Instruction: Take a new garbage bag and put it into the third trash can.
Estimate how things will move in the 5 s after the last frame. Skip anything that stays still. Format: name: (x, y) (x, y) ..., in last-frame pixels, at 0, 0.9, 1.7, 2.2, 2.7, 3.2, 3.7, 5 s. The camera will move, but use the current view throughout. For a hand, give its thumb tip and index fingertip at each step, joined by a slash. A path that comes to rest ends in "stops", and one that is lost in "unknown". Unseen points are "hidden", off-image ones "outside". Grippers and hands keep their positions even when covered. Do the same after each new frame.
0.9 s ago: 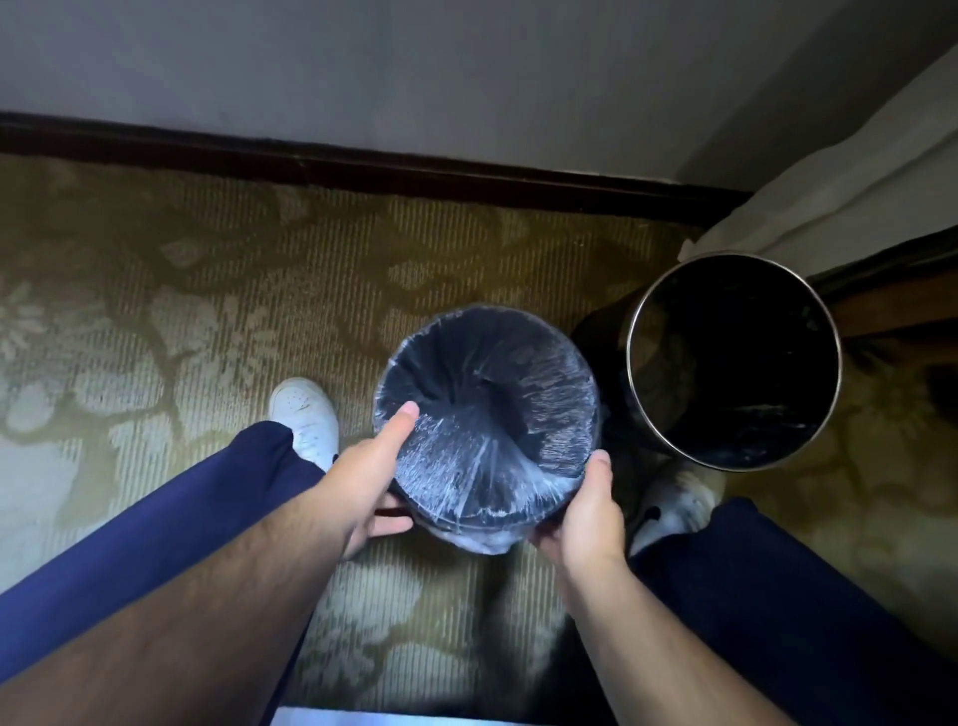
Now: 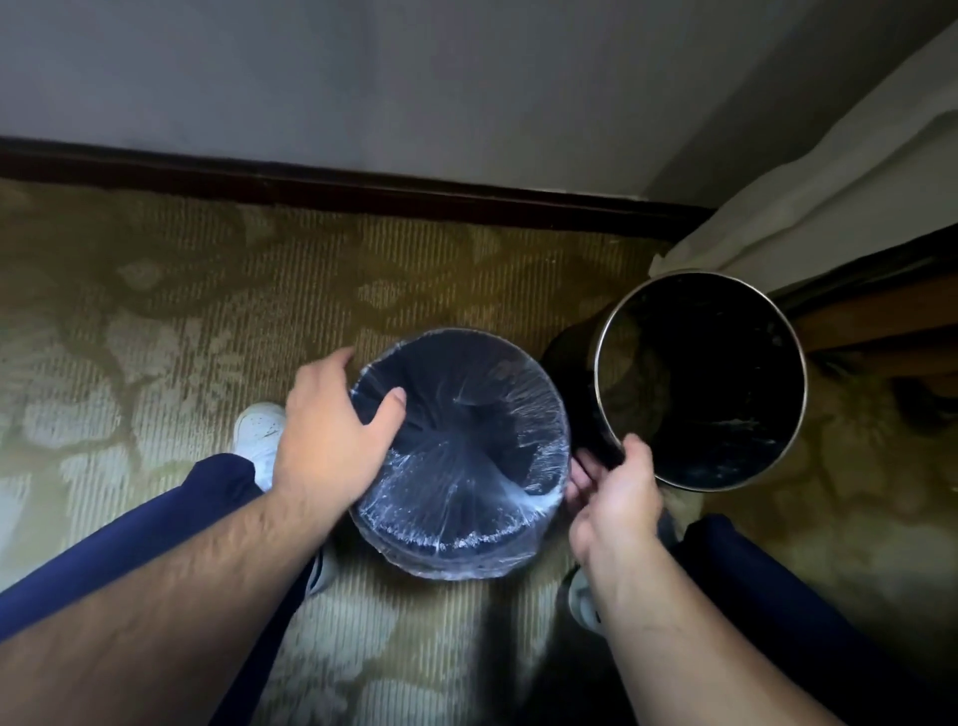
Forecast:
black trash can shell with silver rim: (689, 382) (859, 300) hidden outside outside (413, 677) (491, 559) (449, 461)
left hand: (398, 387)/(353, 351) (354, 478)/(335, 385) unknown
right hand: (625, 438)/(595, 448) (792, 475)/(766, 458) outside outside/(685, 711) outside/(635, 568) (650, 680)/(592, 562) (677, 585)/(631, 562) (587, 499)/(556, 468)

